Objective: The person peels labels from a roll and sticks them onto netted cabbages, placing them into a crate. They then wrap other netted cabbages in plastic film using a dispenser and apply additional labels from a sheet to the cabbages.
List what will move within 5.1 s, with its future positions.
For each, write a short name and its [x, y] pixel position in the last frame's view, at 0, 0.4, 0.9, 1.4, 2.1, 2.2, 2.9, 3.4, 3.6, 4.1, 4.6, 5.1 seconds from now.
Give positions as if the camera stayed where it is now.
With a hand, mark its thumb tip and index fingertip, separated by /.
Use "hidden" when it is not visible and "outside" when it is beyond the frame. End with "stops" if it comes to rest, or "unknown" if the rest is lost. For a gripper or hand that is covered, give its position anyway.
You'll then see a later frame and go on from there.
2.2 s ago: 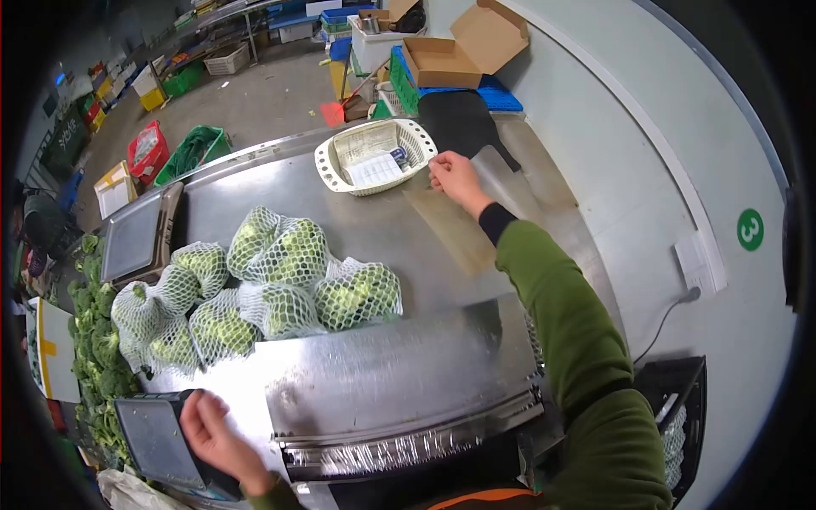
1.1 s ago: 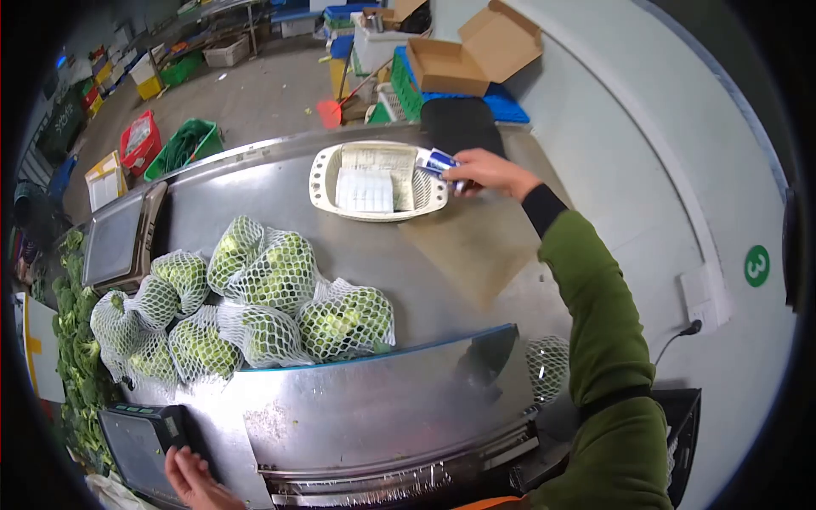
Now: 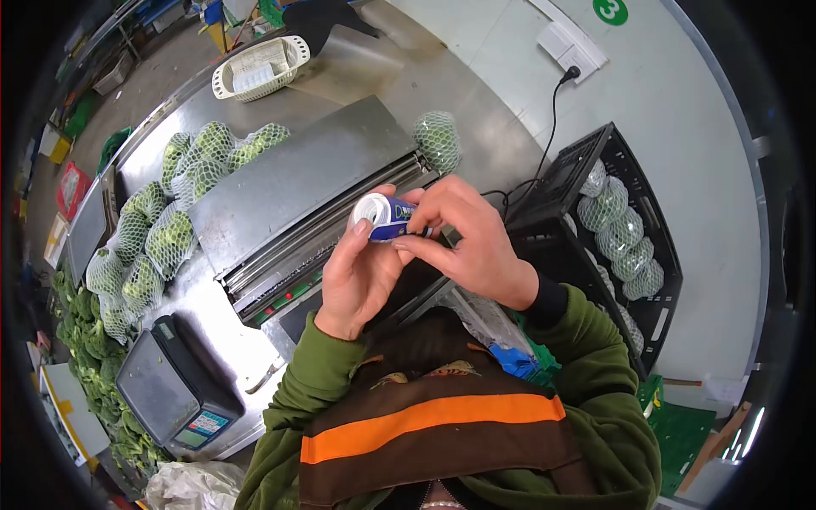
roll of blue and white labels on backing strip: [384, 217] [401, 248] [413, 261] [409, 267] [410, 272] [407, 274] [401, 263] [399, 259] [398, 264] stops
left hand: [360, 217]/[392, 186] [397, 255]/[410, 211] [417, 268]/[421, 229] [410, 271]/[420, 234] [394, 245]/[422, 242] [381, 230]/[420, 249] [364, 218]/[411, 249] [367, 206]/[415, 244] [370, 211]/[414, 248] [367, 216]/[407, 246] [372, 219]/[408, 254] [384, 217]/[411, 258]
right hand: [406, 246]/[416, 220] [421, 267]/[433, 245] [430, 286]/[441, 276] [434, 283]/[446, 271] [428, 282]/[440, 270] [419, 280]/[430, 267] [406, 268]/[420, 258] [419, 271]/[423, 258] [417, 272]/[424, 265] [411, 276]/[418, 264] [405, 271]/[417, 266] [414, 274]/[422, 267]

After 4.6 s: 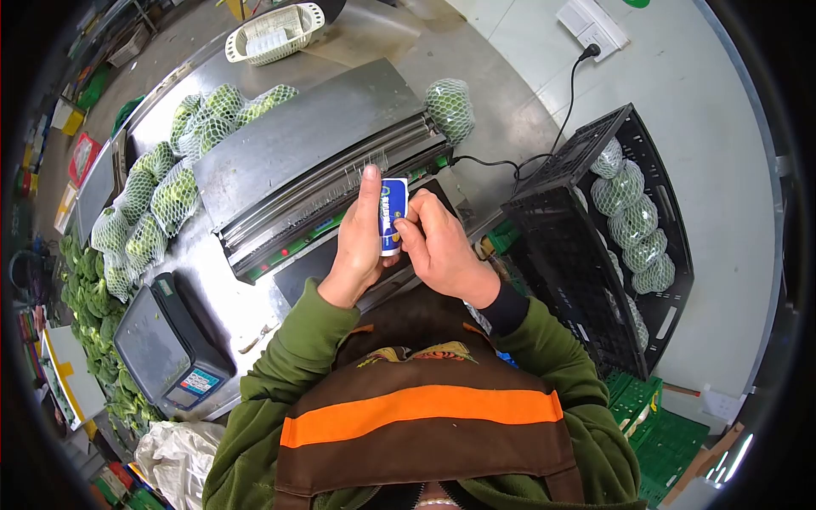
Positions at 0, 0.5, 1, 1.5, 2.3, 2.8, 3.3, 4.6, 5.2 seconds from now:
roll of blue and white labels on backing strip: [393, 217] [393, 216] [397, 216] [389, 221] [414, 238] [415, 231] [479, 272] [639, 314] [632, 294]
left hand: [364, 167]/[401, 208] [376, 166]/[404, 212] [366, 169]/[397, 202] [373, 174]/[409, 217] [396, 192]/[412, 221] [390, 188]/[428, 206] [457, 246]/[477, 251] [528, 256]/[515, 243] [638, 287]/[637, 286]
right hand: [396, 226]/[410, 221] [405, 228]/[414, 222] [402, 232]/[414, 228] [410, 239]/[411, 228] [417, 255]/[428, 248] [462, 238]/[453, 230] [510, 275]/[518, 273] [650, 318]/[653, 297] [644, 301]/[644, 293]

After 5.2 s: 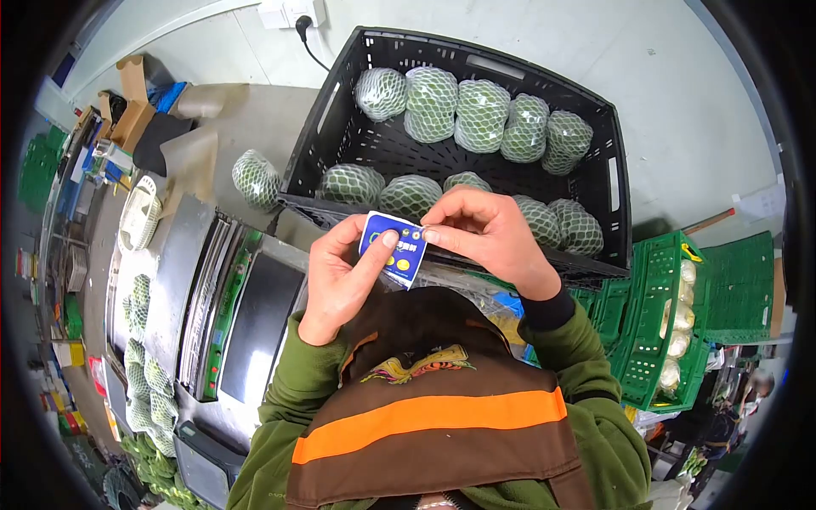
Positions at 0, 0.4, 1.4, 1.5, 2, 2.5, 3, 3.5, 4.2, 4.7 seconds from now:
roll of blue and white labels on backing strip: [391, 250] [343, 227] [311, 213] [312, 212] [358, 197] [356, 222] [356, 187] [357, 123] [295, 147] [264, 133]
blue and white sticker label: hidden hidden hidden hidden [371, 153] [442, 124] [503, 103] [332, 150] [385, 78] [380, 84]
blue and white sticker label: hidden hidden hidden hidden [353, 212] [358, 228] [347, 203] [365, 122] [295, 152] [270, 151]
left hand: [392, 235]/[398, 232] [339, 194]/[347, 204] [293, 182]/[308, 184] [295, 181]/[310, 184] [340, 200]/[344, 174] [358, 215]/[367, 203] [345, 187]/[354, 174] [359, 134]/[347, 99] [284, 141]/[297, 110] [245, 152]/[256, 115]
right hand: [431, 238]/[427, 227] [420, 267]/[422, 253] [371, 284]/[390, 283] [382, 292]/[397, 282] [376, 188]/[380, 186] [367, 214]/[362, 184] [548, 90]/[536, 89] [369, 168]/[369, 146] [395, 72]/[395, 81] [388, 80]/[405, 77]

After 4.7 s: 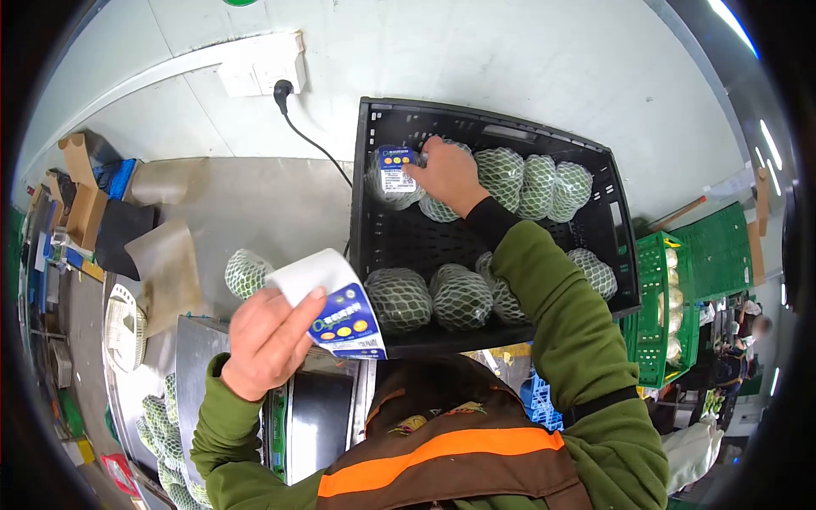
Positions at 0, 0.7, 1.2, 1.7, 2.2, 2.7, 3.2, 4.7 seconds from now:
roll of blue and white labels on backing strip: [334, 306] [440, 313] [472, 303] [472, 297] [475, 335] [481, 305] [505, 316] [551, 287]
blue and white sticker label: [347, 324] [435, 326] [460, 293] [493, 238] [458, 193] stops
blue and white sticker label: hidden hidden [461, 342] [470, 313] [471, 311] [472, 308] [504, 205] [503, 195]
left hand: [306, 326]/[324, 292] [418, 291]/[427, 271] [458, 264]/[460, 256] [434, 285]/[432, 270] [464, 332]/[481, 316] [470, 275]/[477, 260] [495, 300]/[493, 287] [501, 263]/[499, 259]
right hand: [411, 167]/[426, 160] [459, 300]/[445, 273] [488, 272]/[481, 262] [527, 228]/[524, 218] [467, 182]/[479, 156] [504, 283]/[494, 260] [517, 194]/[516, 187] [606, 197]/[598, 195]

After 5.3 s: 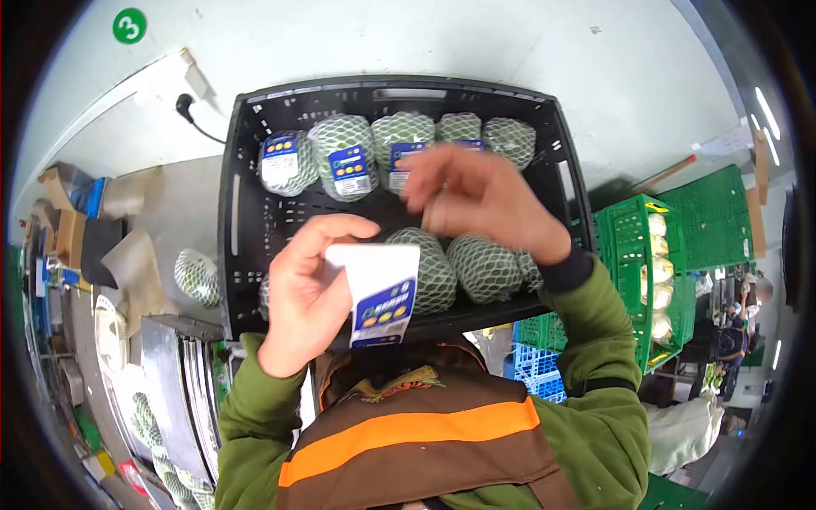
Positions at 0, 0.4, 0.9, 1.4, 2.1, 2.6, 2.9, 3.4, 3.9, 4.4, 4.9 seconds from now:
roll of blue and white labels on backing strip: [380, 291] [403, 294] [439, 297] [455, 299] [359, 362] [291, 413] [251, 440] [267, 365] [245, 391] [243, 383] [228, 358]
blue and white sticker label: [383, 312] [408, 292] [439, 295] [452, 300] [525, 183] [520, 178] [518, 175] stops
blue and white sticker label: hidden hidden hidden hidden [394, 366] [355, 360] [332, 355] [292, 346] [305, 241] [300, 266] [282, 272]
left hand: [363, 259]/[369, 245] [382, 260]/[389, 245] [416, 269]/[420, 255] [434, 278]/[447, 261] [271, 383]/[246, 372] unknown
right hand: [427, 219]/[408, 173] [428, 273]/[425, 246] [467, 282]/[467, 257] [477, 286]/[474, 257] [539, 162]/[537, 154] unknown

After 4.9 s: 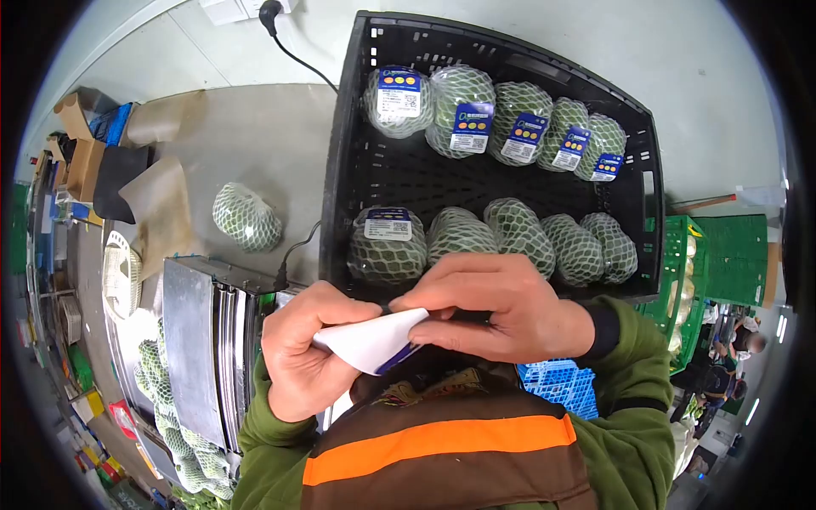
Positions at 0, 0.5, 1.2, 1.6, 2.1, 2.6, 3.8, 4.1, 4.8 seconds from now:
roll of blue and white labels on backing strip: [374, 340] [408, 308] [428, 327] [416, 334] [432, 320] [468, 327] [506, 324] [511, 326] [544, 385]
blue and white sticker label: [398, 356] [441, 303] [468, 234] [476, 211] [471, 223] stops
blue and white sticker label: hidden hidden hidden hidden hidden hidden hidden [561, 334] [584, 238]
left hand: [382, 331]/[369, 319] [398, 308]/[409, 293] [422, 325]/[424, 302] [407, 344]/[423, 322] [438, 323]/[432, 305] [440, 324]/[449, 297] [486, 320]/[494, 314] [508, 309]/[528, 290] [524, 379]/[555, 375]
right hand: [424, 338]/[405, 307] [442, 319]/[439, 287] [489, 322]/[490, 307] [475, 188]/[474, 187] [482, 227]/[479, 205] [536, 306]/[539, 279] [547, 341]/[531, 288] [544, 335]/[548, 309] [572, 217]/[578, 205]

